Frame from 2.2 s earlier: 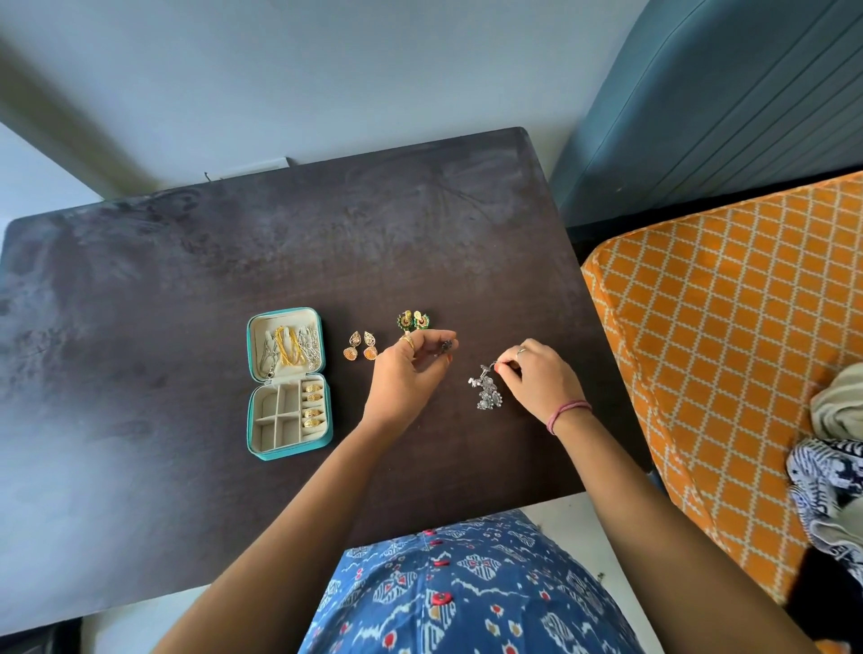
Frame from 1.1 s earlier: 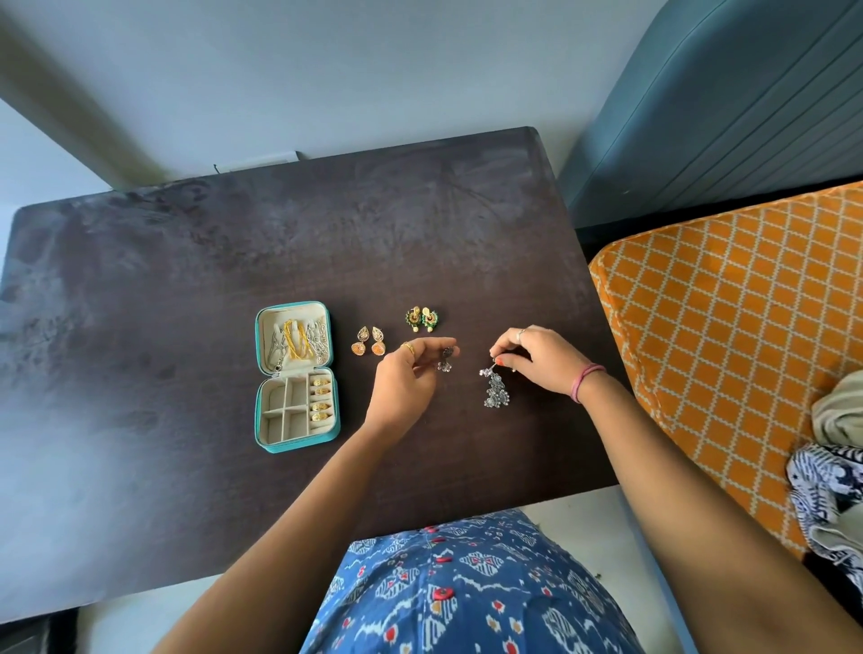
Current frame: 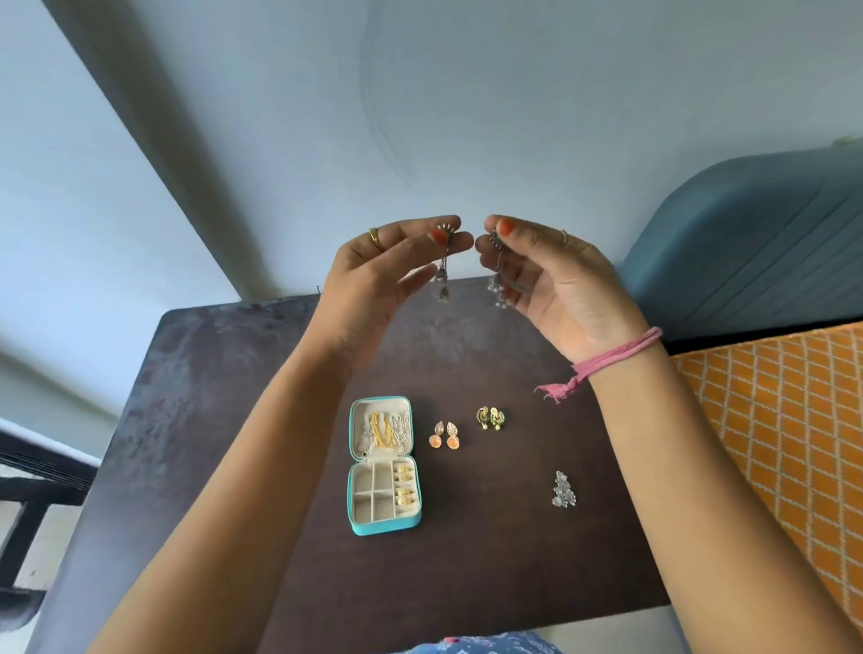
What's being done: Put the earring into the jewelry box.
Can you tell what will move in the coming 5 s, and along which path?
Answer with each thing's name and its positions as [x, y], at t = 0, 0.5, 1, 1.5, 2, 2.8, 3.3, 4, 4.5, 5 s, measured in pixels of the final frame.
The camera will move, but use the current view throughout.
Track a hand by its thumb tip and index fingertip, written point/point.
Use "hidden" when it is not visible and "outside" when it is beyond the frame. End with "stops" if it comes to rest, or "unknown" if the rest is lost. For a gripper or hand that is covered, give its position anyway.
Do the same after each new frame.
silver dangling earring: [444, 263] [408, 185] [399, 166] [406, 194] [435, 267] [457, 424] [464, 509] [459, 496] stops
silver dangling earring: [498, 270] [460, 181] [445, 158] [452, 190] [476, 264] [480, 417] [478, 497] [466, 499] stops
left hand: [443, 241]/[462, 231] [379, 150]/[417, 138] [348, 116]/[410, 109] [385, 158]/[423, 145] [420, 246]/[449, 234] [447, 427]/[464, 410] [459, 532]/[470, 482] [453, 500]/[461, 474] [453, 505]/[458, 468] [466, 486]/[476, 473]
right hand: [498, 231]/[487, 231] [519, 99]/[444, 131] [522, 78]/[435, 103] [493, 140]/[444, 143] [501, 235]/[470, 228] [489, 412]/[476, 399] [482, 495]/[475, 476] [471, 489]/[464, 479] [468, 479]/[459, 473] [525, 472]/[515, 463]

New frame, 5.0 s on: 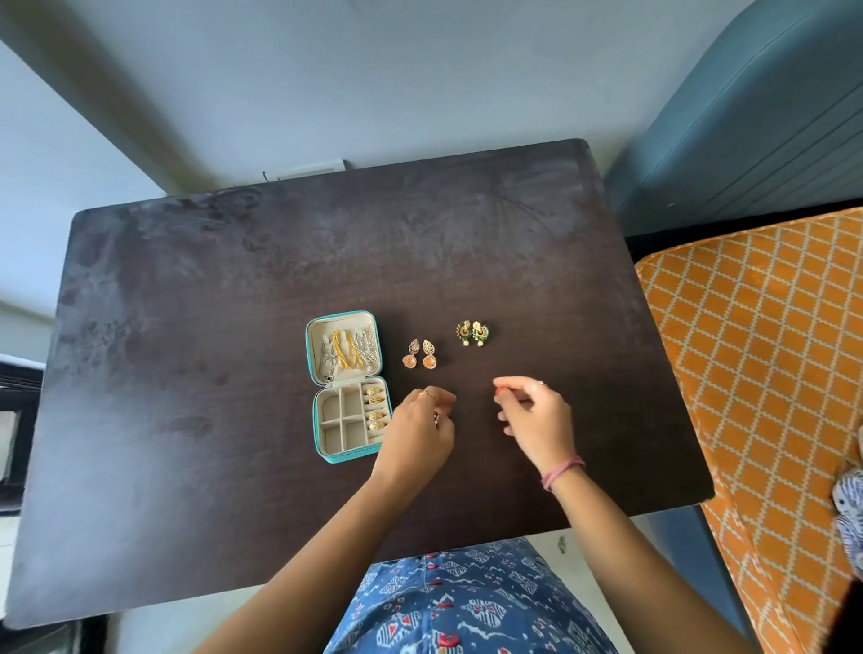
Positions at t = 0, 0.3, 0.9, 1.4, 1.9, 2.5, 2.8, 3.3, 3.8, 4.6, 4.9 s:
silver peacock earring: [546, 417] [546, 417] [546, 417] [548, 416] [552, 417] [534, 395] [519, 373] [474, 285] [437, 219] [422, 170] [417, 154]
silver peacock earring: [548, 401] [548, 401] [547, 401] [577, 382] [580, 393] [580, 387] [561, 367] [522, 299] [505, 225] [515, 151] [511, 135]
left hand: [439, 413]/[451, 397] [510, 440]/[519, 432] [543, 430]/[532, 398] [551, 428]/[541, 404] [544, 420]/[538, 415] [534, 407]/[529, 390] [524, 385]/[526, 369] [478, 298]/[482, 286] [457, 240]/[460, 199] [361, 103]/[451, 134] [334, 78]/[447, 121]
right hand: [506, 394]/[495, 384] [593, 408]/[585, 397] [551, 399]/[550, 386] [587, 383]/[589, 380] [592, 387]/[593, 381] [585, 381]/[583, 363] [568, 361]/[563, 346] [537, 284]/[519, 273] [575, 175]/[497, 190] [577, 84]/[492, 114] [534, 116]/[480, 101]

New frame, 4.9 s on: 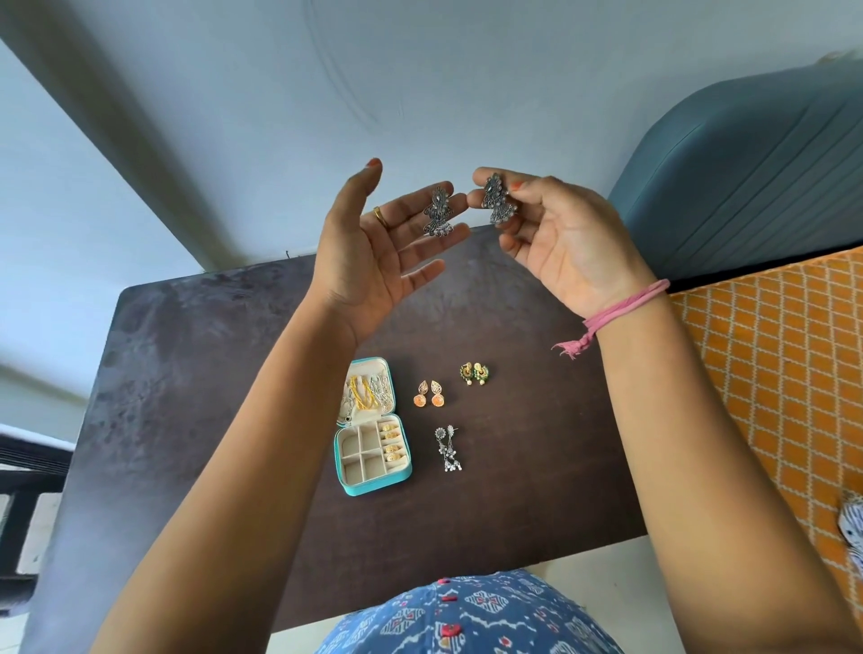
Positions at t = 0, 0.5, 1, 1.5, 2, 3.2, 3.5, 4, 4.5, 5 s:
silver peacock earring: [437, 213] [425, 210] [424, 213] [427, 211] [431, 209] [443, 225] [460, 248] [495, 402] [504, 442] [505, 445]
silver peacock earring: [498, 200] [486, 193] [484, 199] [481, 198] [469, 199] [474, 214] [493, 238] [518, 384] [516, 438] [513, 438]
left hand: [386, 169]/[456, 193] [384, 173]/[444, 188] [403, 196]/[433, 190] [414, 204]/[435, 181] [420, 213]/[438, 185] [429, 231]/[451, 202] [450, 249]/[467, 232] [489, 400]/[502, 389] [496, 436]/[499, 431] [494, 434]/[487, 427]
right hand: [512, 188]/[476, 181] [493, 182]/[466, 175] [493, 189]/[467, 181] [494, 188]/[470, 179] [478, 186]/[456, 182] [486, 190]/[461, 198] [497, 228]/[482, 222] [517, 380]/[511, 369] [520, 435]/[513, 425] [519, 437]/[510, 421]

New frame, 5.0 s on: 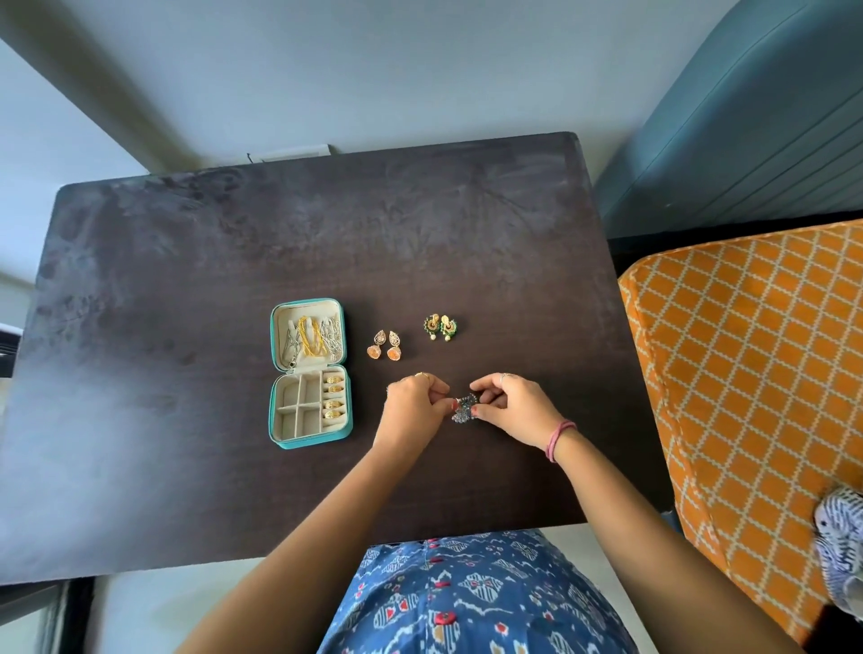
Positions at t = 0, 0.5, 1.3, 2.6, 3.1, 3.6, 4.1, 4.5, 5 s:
orange drop earring: [376, 345] [374, 345] [363, 336] [124, 255] [240, 379] [274, 430] [285, 440] [284, 439] [295, 437]
orange drop earring: [394, 347] [394, 347] [374, 337] [184, 261] [272, 356] [300, 405] [311, 415] [298, 417] [287, 420]
left hand: [448, 400]/[444, 390] [365, 324]/[368, 316] [361, 324]/[366, 324] [140, 263]/[134, 238] [241, 389]/[230, 371] [276, 433]/[262, 420] [285, 443]/[281, 438] [274, 435]/[280, 428] [276, 430]/[285, 418]
right hand: [476, 405]/[471, 386] [400, 328]/[399, 319] [374, 332]/[374, 324] [182, 251]/[175, 230] [270, 351]/[275, 332] [298, 402]/[308, 382] [309, 414]/[316, 397] [299, 416]/[302, 401] [293, 417]/[305, 406]

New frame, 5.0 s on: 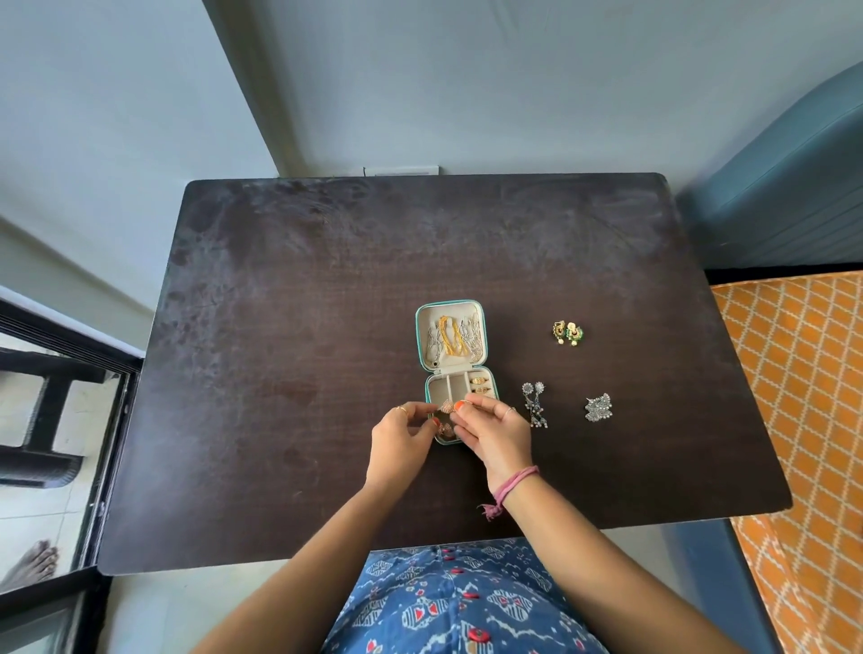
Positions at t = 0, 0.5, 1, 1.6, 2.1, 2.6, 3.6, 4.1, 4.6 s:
silver dangling earring: [531, 405] [531, 405] [531, 405] [531, 405] [531, 405] [531, 405] [560, 347] [586, 216] [600, 114]
silver dangling earring: [539, 405] [539, 405] [539, 405] [539, 405] [539, 405] [539, 405] [568, 348] [634, 213] [669, 106]
orange drop earring: [448, 409] [444, 413] [441, 427] [448, 421] stops
left hand: [429, 420]/[435, 409] [419, 423]/[431, 409] [427, 426]/[437, 412] [429, 420]/[442, 414] [440, 392]/[443, 386] [535, 371]/[538, 368] [554, 345]/[556, 335] [565, 192]/[580, 177] [567, 102]/[608, 57]
right hand: [458, 405]/[464, 396] [448, 415]/[455, 408] [444, 427]/[442, 419] [449, 435]/[451, 430] [494, 430]/[497, 423] [559, 385]/[554, 382] [573, 353]/[565, 348] [621, 199]/[619, 180] [691, 47]/[638, 50]

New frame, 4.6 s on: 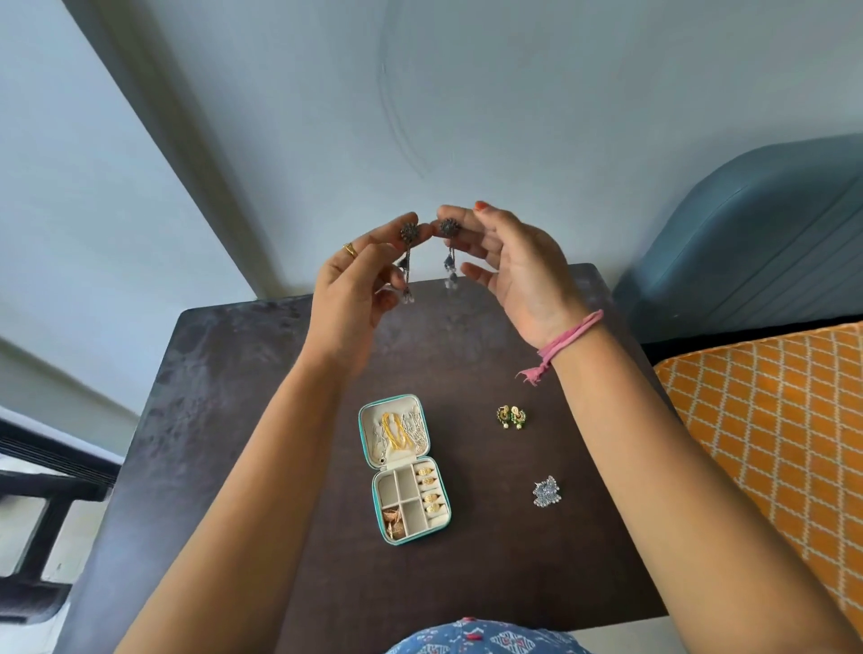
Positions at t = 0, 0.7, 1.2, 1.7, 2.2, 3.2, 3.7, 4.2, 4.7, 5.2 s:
silver dangling earring: [407, 262] [384, 243] [363, 348] [377, 461] [387, 488] stops
silver dangling earring: [450, 253] [421, 232] [397, 333] [396, 420] [393, 443] [387, 484] stops
left hand: [397, 252]/[416, 222] [365, 255]/[389, 204] [368, 321]/[375, 309] [376, 449]/[376, 443] [382, 483]/[387, 477] [326, 496]/[337, 486] [353, 445]/[358, 435] [470, 412]/[476, 404] [507, 408]/[498, 400] [498, 415]/[503, 410]
right hand: [476, 209]/[439, 215] [461, 182]/[410, 192] [400, 316]/[390, 303] [397, 404]/[389, 396] [394, 433]/[387, 422] [389, 478]/[383, 471] [493, 439]/[481, 430] [541, 420]/[531, 412] [517, 409]/[518, 405] [522, 407]/[518, 406]

